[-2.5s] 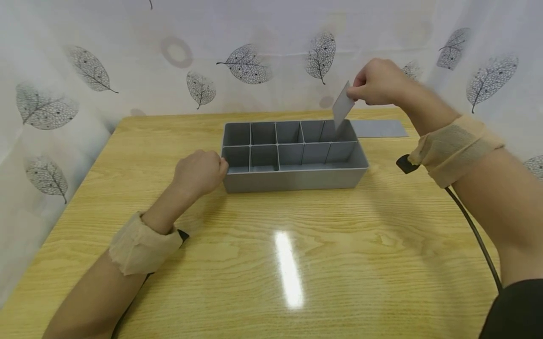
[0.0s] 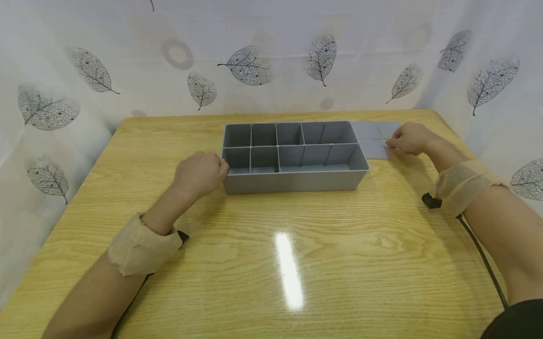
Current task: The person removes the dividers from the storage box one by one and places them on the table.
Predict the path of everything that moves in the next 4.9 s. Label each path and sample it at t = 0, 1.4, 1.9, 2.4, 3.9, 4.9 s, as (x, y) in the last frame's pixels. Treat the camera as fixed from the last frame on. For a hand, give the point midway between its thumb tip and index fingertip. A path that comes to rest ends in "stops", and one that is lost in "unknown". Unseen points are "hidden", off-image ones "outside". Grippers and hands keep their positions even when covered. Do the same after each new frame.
right hand: (389, 145) (304, 131) (305, 134) (305, 133) (307, 125) (309, 121)

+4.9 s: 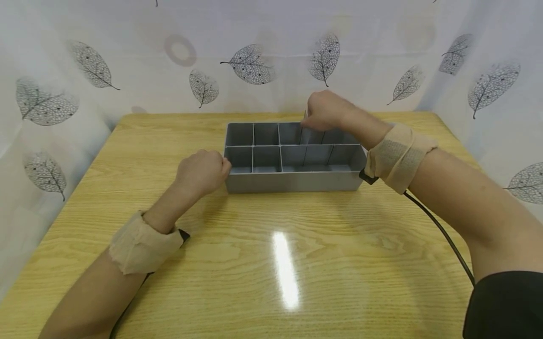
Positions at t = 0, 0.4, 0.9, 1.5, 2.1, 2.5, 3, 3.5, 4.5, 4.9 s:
gray plastic divider: (304, 130) (305, 127) (307, 124) (307, 123) (309, 120) (334, 107) (381, 114) (411, 140) (405, 150) (404, 150)
right hand: (313, 121) (313, 117) (314, 116) (315, 114) (319, 107) (346, 99) (395, 112) (424, 138) (420, 154) (418, 153)

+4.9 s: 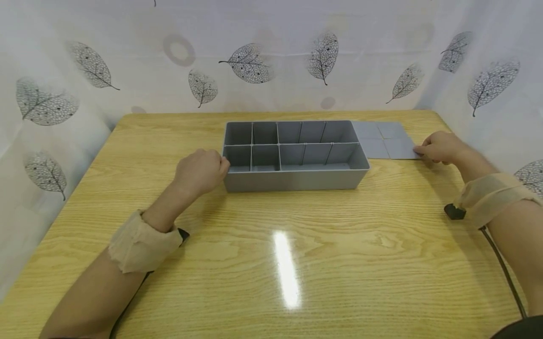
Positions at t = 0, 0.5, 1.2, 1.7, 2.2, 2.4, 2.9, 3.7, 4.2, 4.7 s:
gray plastic divider: (279, 157) (279, 157) (279, 157) (279, 157) (279, 157) (279, 159) (278, 158) (278, 149) (279, 147) (295, 134)
right hand: (417, 151) (413, 139) (402, 128) (350, 113) (292, 149) (280, 161) (282, 161) (282, 146) (284, 143) (309, 124)

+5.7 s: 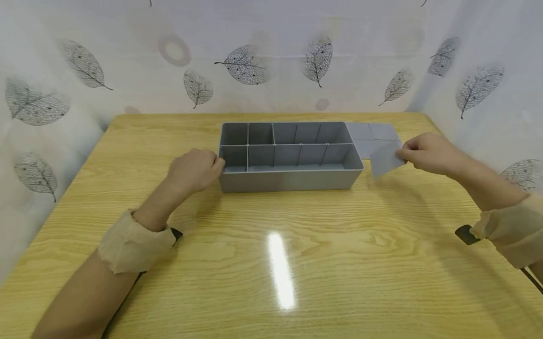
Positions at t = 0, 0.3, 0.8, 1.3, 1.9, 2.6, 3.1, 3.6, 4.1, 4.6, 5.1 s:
gray plastic divider: (387, 159) (379, 169) (375, 173) stops
right hand: (401, 157) (395, 171) (391, 179) (390, 176) (390, 159) (301, 122) (272, 136) (274, 137) (275, 136) (276, 129) (275, 129)

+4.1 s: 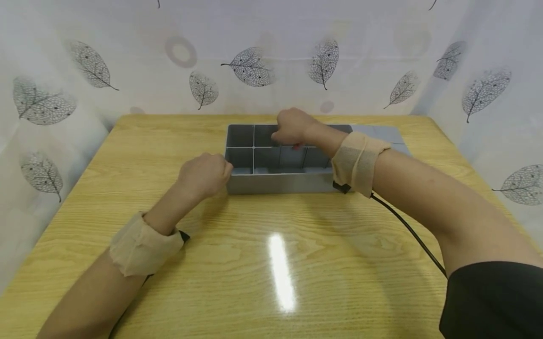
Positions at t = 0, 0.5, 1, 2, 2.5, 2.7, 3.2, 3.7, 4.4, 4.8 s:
gray plastic divider: (279, 136) (281, 130) (281, 130) (281, 127) (283, 123) (278, 122) (306, 118) (373, 122) (415, 172) (414, 176)
right hand: (282, 137) (282, 131) (282, 131) (282, 129) (283, 121) (280, 118) (317, 115) (387, 125) (433, 177) (430, 184)

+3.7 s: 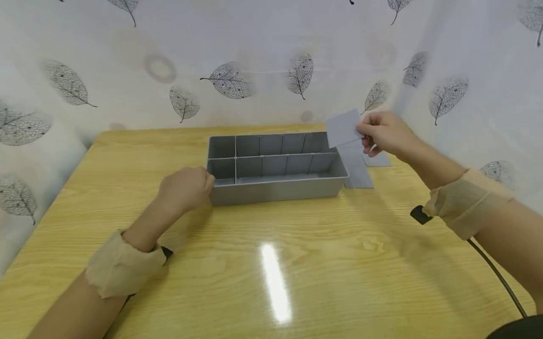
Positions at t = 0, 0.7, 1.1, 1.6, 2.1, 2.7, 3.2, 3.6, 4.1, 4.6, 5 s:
gray plastic divider: (344, 128) (388, 174) (388, 177) (384, 177) stops
right hand: (359, 131) (406, 177) (404, 184) (399, 181) (382, 147) (256, 165) (234, 171) (235, 171) (234, 167) (234, 159) (235, 158)

